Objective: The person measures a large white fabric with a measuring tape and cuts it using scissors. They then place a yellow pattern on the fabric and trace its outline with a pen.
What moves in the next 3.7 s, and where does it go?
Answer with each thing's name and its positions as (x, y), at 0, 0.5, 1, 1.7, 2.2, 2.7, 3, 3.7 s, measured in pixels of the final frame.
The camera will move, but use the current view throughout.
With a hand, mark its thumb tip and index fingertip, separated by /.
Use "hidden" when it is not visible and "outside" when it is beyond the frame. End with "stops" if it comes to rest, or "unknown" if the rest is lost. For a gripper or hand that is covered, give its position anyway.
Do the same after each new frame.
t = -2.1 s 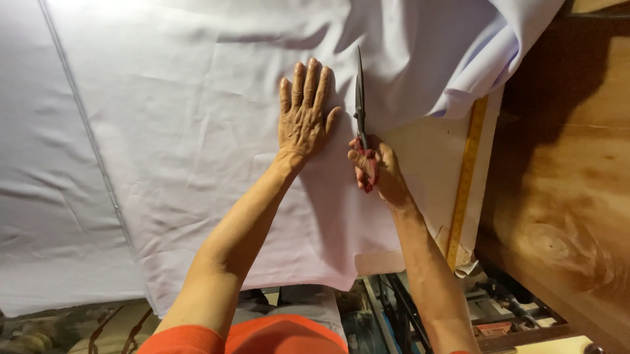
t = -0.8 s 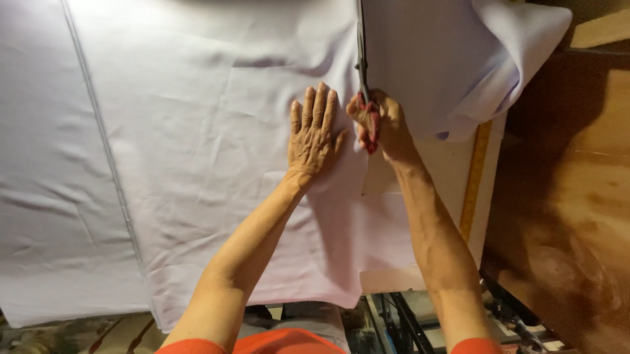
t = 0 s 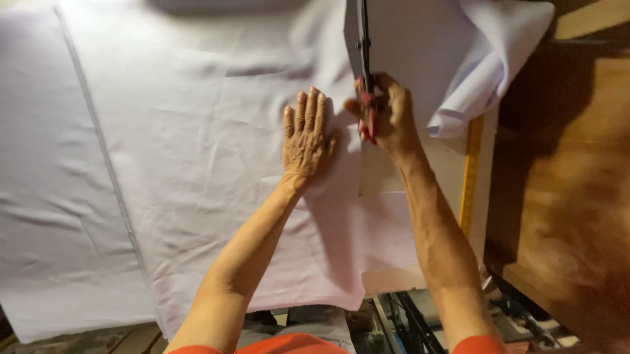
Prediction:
red-handled scissors: (366, 61) (418, 218) (424, 235) stops
white fabric offcut: (458, 64) (447, 49) (614, 243) (299, 323) (17, 71) hidden hidden hidden
left hand: (337, 132)/(322, 96) (425, 96)/(430, 56) (440, 220)/(467, 210) (269, 248)/(281, 217) (53, 97)/(39, 79) (115, 86)/(74, 62) (190, 214)/(193, 188) (221, 243)/(205, 214)
right hand: (355, 95)/(358, 92) (396, 244)/(418, 236) (406, 199)/(485, 172) (383, 277)/(398, 234) (375, 288)/(376, 282) (366, 332)/(368, 328) (331, 341)/(333, 337) (345, 297)/(342, 297)

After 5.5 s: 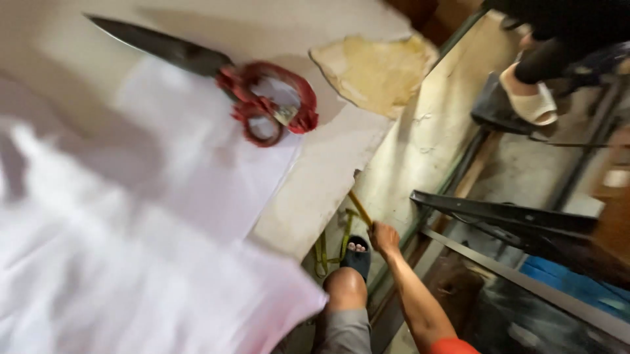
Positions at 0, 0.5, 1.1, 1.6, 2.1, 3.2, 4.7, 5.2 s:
long yellow ruler: (360, 208) (377, 320) outside hidden hidden hidden hidden hidden
yellow measuring tape: (345, 236) outside hidden (619, 341) outside hidden hidden hidden
right hand: (368, 227)/(371, 228) (386, 339)/(392, 328) outside/(537, 300) (525, 128)/(511, 177) (527, 192)/(521, 182) outside unknown

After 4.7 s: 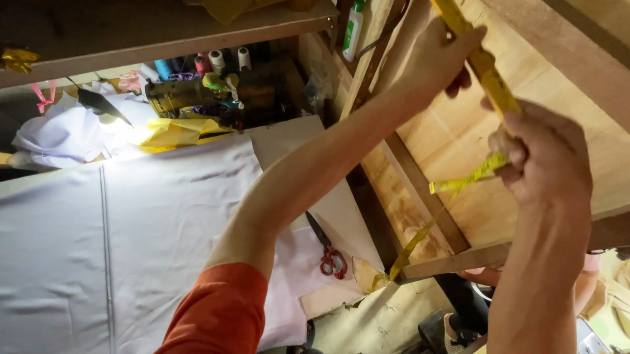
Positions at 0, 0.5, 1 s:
long yellow ruler: (479, 59) (510, 38) hidden
yellow measuring tape: (458, 183) (451, 230) (427, 240)
left hand: (485, 31)/(476, 45) outside/(479, 7) (451, 47)/(461, 47)
right hand: (505, 111)/(491, 105) (479, 184)/(470, 171) (469, 221)/(467, 204)

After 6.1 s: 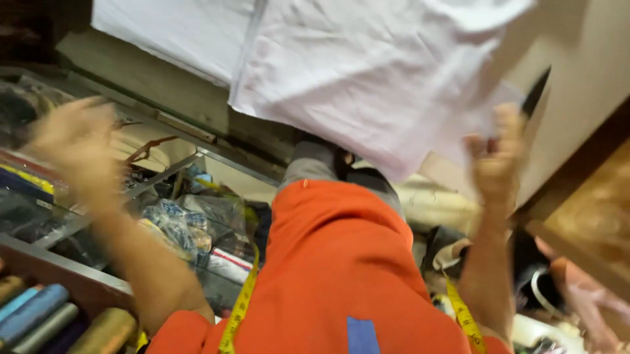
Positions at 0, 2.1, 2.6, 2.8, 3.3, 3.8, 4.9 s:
large white fabric: (325, 54) outside outside outside outside outside outside
left hand: (106, 107)/(90, 101) (230, 62)/(233, 61) (229, 58)/(235, 64) (229, 66)/(237, 69) (235, 72)/(240, 77) outside/(272, 1) unknown
right hand: (469, 138)/(487, 119) outside unknown

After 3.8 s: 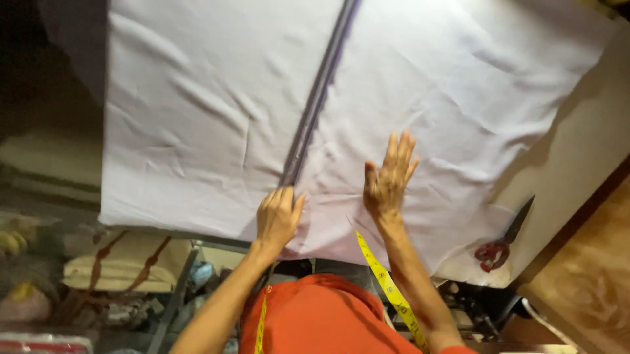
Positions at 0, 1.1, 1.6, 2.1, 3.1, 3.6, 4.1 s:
large white fabric: (340, 113) (317, 155) (311, 161) (312, 154) (312, 121) (308, 121) (338, 94)
right hand: (367, 164)/(393, 135) (271, 230)/(284, 229) (281, 241)/(281, 236) (274, 235)/(277, 225) (269, 228)/(278, 210) (271, 224)/(278, 206) (284, 217)/(310, 206)

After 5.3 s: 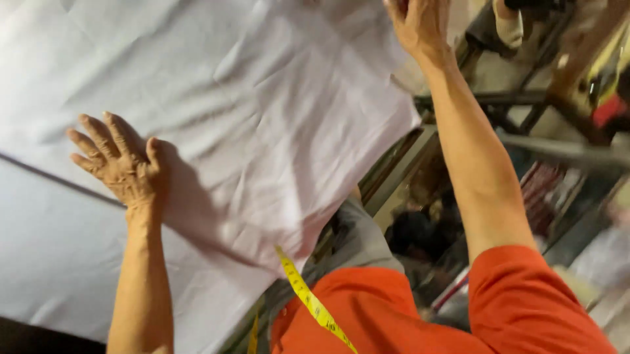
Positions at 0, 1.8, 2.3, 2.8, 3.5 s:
yellow paper pattern: hidden hidden outside (256, 170) (277, 169)

